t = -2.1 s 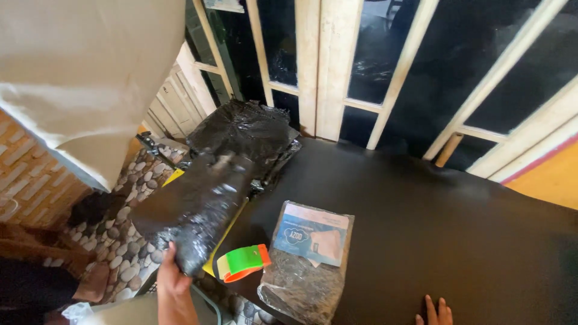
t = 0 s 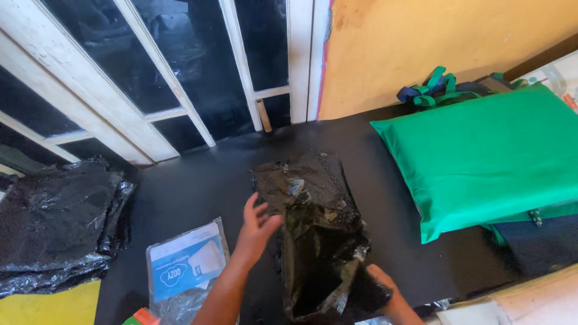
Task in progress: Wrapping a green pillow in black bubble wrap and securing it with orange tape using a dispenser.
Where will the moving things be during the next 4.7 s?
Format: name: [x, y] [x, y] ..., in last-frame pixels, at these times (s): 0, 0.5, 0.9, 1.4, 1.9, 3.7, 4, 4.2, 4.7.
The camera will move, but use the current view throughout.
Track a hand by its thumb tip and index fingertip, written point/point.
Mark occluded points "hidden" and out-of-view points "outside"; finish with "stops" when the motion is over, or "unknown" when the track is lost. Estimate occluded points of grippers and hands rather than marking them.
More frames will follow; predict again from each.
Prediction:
black bubble wrap sheet: hidden [329, 200] [309, 184] [312, 183] [306, 195] [252, 253] [260, 254] [254, 249] [261, 228]
left hand: [273, 218]/[257, 197] [232, 165]/[225, 155] [203, 185]/[176, 193] [250, 264]/[238, 250] [283, 294]/[296, 276] unknown

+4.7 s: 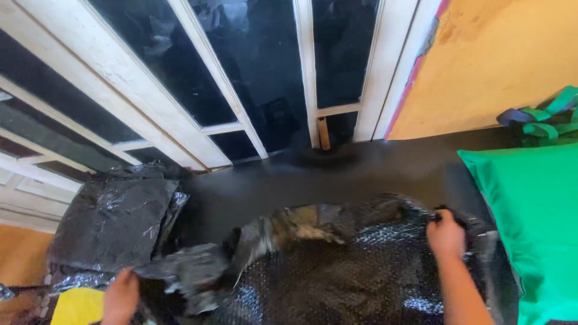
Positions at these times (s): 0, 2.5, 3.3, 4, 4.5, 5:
black bubble wrap sheet: [312, 266] [325, 234] [290, 270] stops
green pillow in a handled cover: [537, 226] [537, 226] outside [536, 245] [521, 236] [359, 232]
left hand: [134, 276]/[136, 268] [268, 287]/[278, 273] outside/[365, 310] [385, 299]/[372, 286] [422, 282]/[381, 257] [245, 308]/[233, 269]
right hand: [433, 224]/[436, 214] outside/[485, 309] outside [507, 273]/[500, 268] unknown

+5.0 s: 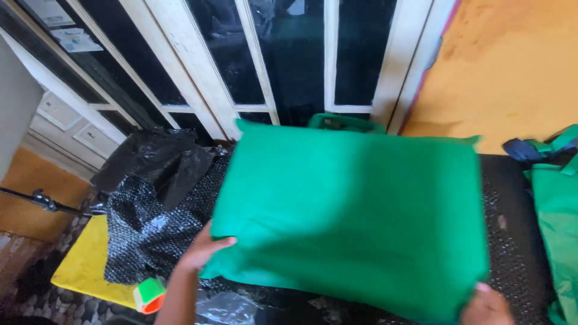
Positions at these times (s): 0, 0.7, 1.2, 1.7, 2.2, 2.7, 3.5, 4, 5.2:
black bubble wrap sheet: [167, 230] [167, 230] [493, 267] [358, 256] [248, 247] [247, 208] [236, 227] [224, 230] [310, 261]
green pillow in a handled cover: [348, 217] [291, 221] [321, 219] [405, 239] [412, 241] stops
left hand: [234, 241]/[231, 216] [210, 239]/[201, 233] [239, 244]/[224, 238] [313, 261]/[293, 248] [258, 234]/[253, 216] [220, 149]/[204, 140] [194, 251]/[179, 235] [174, 238]/[181, 221] [309, 282]/[305, 263]
right hand: [468, 276]/[465, 283] [492, 302]/outside outside unknown

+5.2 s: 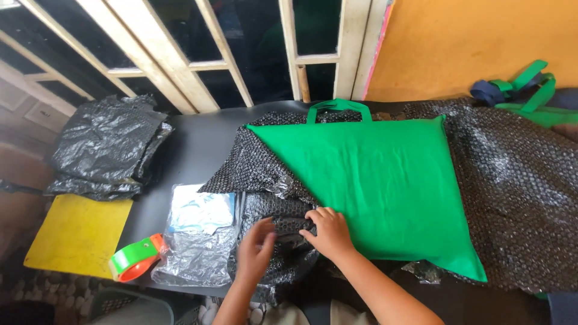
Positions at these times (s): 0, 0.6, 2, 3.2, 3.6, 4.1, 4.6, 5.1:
black bubble wrap sheet: [275, 217] [274, 226] [281, 188] [279, 175] [278, 172] [517, 205] [517, 205] [532, 209]
left hand: [274, 236]/[270, 220] [244, 290]/[236, 301] [288, 99]/[288, 102] [249, 98]/[251, 102] [238, 102]/[238, 101] [278, 208]/[286, 197] [344, 256]/[329, 206] [342, 247]/[337, 208]
right hand: [299, 237]/[307, 220] [298, 259]/[302, 202] [285, 220]/[303, 201] [295, 205]/[307, 198] [290, 206]/[308, 190] [339, 218]/[341, 200] [577, 251]/outside outside

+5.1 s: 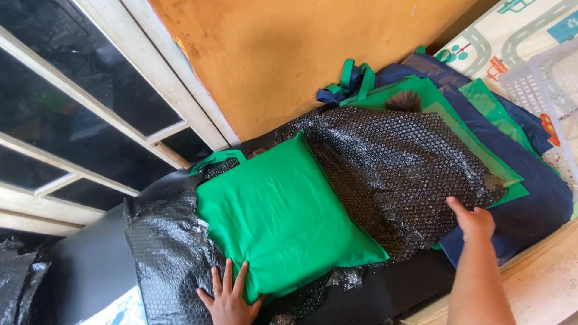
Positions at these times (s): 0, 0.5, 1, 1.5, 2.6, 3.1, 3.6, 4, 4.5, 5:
black bubble wrap sheet: [406, 172] [390, 182] [271, 234] [262, 225] [250, 217] [247, 215] [238, 213] [235, 205] [231, 208] [246, 228]
left hand: [268, 297]/[245, 262] [268, 294]/[242, 262] [231, 274]/[230, 259] [243, 280]/[228, 290] [217, 245]/[209, 231] [217, 237]/[212, 218] stops
right hand: [451, 199]/[478, 210] [462, 194]/[466, 195] outside [257, 261]/[265, 250] [212, 224]/[215, 216] [215, 231]/[218, 207] [296, 125]/[301, 127] [281, 128]/[286, 128] [268, 130]/[274, 125] [249, 306]/[248, 284]

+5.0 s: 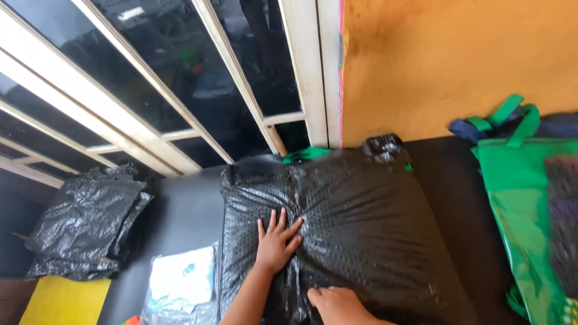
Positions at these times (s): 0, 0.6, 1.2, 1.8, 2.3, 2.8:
black bubble wrap sheet: [330, 239] [330, 257] [329, 256] [323, 259] stops
green and orange tape dispenser: [133, 321] [133, 321] hidden hidden outside outside
left hand: [300, 237]/[301, 217] [302, 240]/[303, 219] [300, 240]/[302, 219] [214, 230]/[215, 215] outside outside
right hand: [313, 322]/[317, 298] outside [299, 294]/[302, 266] [291, 298]/[298, 268] [299, 290]/[305, 261] [299, 289]/[308, 258]

